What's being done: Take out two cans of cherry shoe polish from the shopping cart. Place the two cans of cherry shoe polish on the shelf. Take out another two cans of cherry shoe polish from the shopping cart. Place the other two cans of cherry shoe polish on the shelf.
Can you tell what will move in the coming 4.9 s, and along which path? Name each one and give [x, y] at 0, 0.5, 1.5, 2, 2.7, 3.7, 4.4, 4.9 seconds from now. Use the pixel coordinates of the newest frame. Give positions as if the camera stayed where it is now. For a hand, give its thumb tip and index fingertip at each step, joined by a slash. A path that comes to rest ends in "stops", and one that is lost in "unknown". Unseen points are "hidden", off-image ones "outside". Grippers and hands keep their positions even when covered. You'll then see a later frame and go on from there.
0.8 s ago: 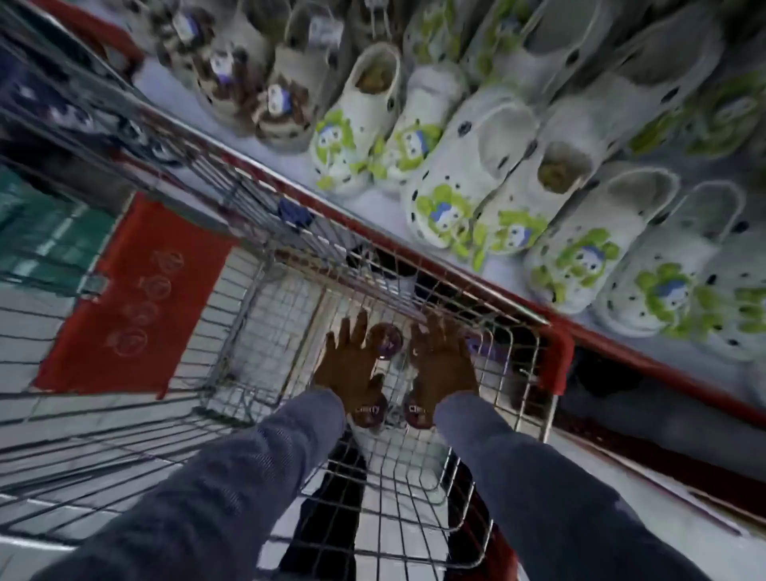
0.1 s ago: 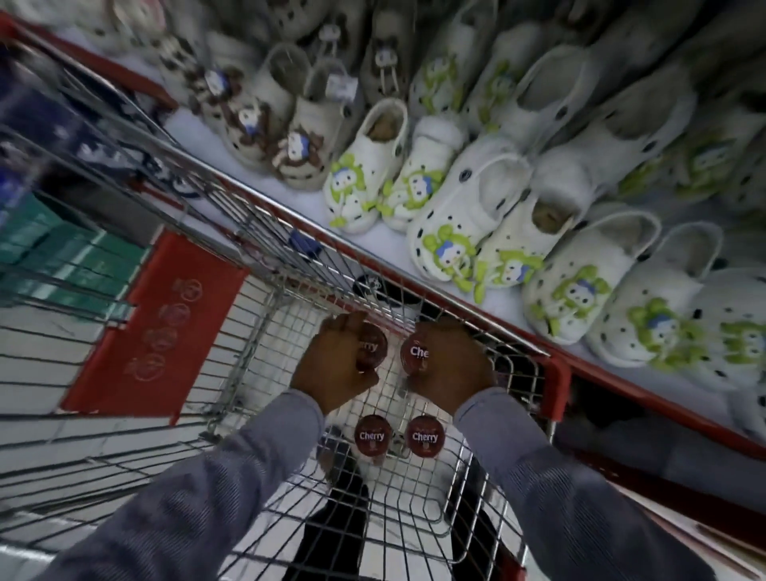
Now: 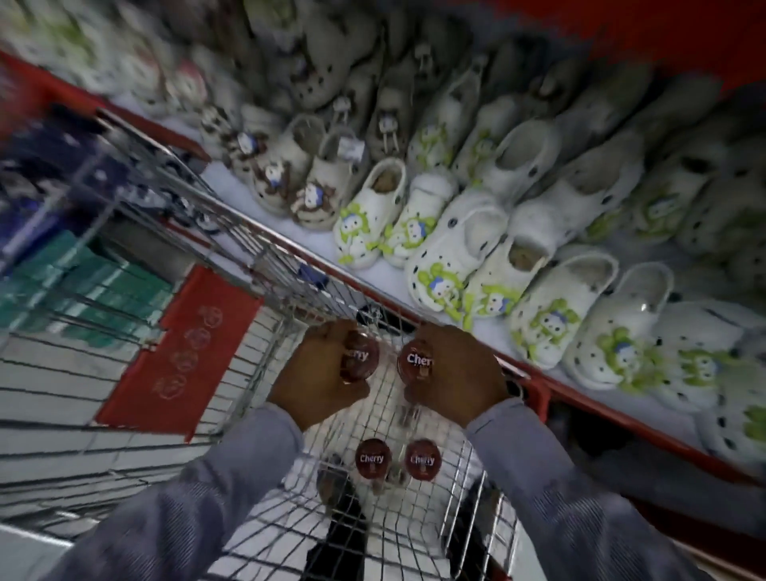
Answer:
round dark red Cherry shoe polish tin: [356, 356] [401, 3] outside outside stops
round dark red Cherry shoe polish tin: [420, 361] outside outside outside hidden hidden hidden hidden
round dark red Cherry shoe polish tin: [372, 458] [372, 458] [372, 458] [372, 458] [372, 458] [367, 389] outside outside
round dark red Cherry shoe polish tin: [423, 459] [423, 459] [423, 459] [423, 459] [423, 459] [426, 385] outside outside
left hand: [364, 388]/[363, 346] [466, 146]/outside outside outside [375, 489]/[376, 417] [368, 428]/[372, 387] outside outside
right hand: [405, 394]/[413, 342] [762, 39]/outside outside outside [422, 475]/[421, 411] [408, 420]/[425, 369] outside outside

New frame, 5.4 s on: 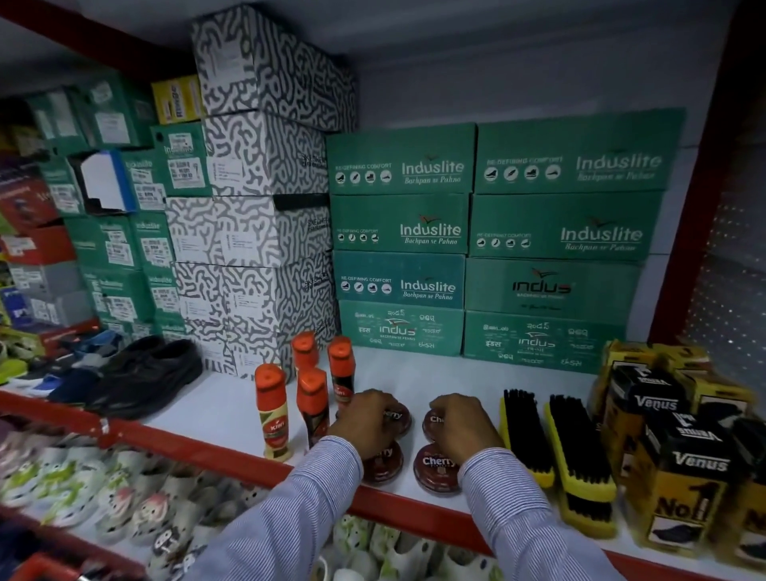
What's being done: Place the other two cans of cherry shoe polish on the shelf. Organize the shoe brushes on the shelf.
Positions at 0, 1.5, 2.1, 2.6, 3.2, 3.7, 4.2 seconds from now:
yellow shoe brush with black bristles: [527, 437] [527, 437] [527, 437] [530, 442] [539, 444] [590, 460] [590, 460]
yellow shoe brush with black bristles: [578, 447] [578, 447] [578, 447] [582, 451] [602, 457] [650, 473] [743, 503]
left hand: [402, 422]/[407, 416] [393, 471]/[400, 445] [390, 474]/[398, 443] [536, 469]/[540, 415] [527, 473]/[545, 436] [697, 454]/[702, 413] [642, 308]/[616, 203]
right hand: [438, 422]/[434, 417] [430, 479]/[429, 475] [431, 477]/[429, 461] [577, 462]/[551, 425] [594, 477]/[561, 426] outside/[737, 435] [715, 279]/outside

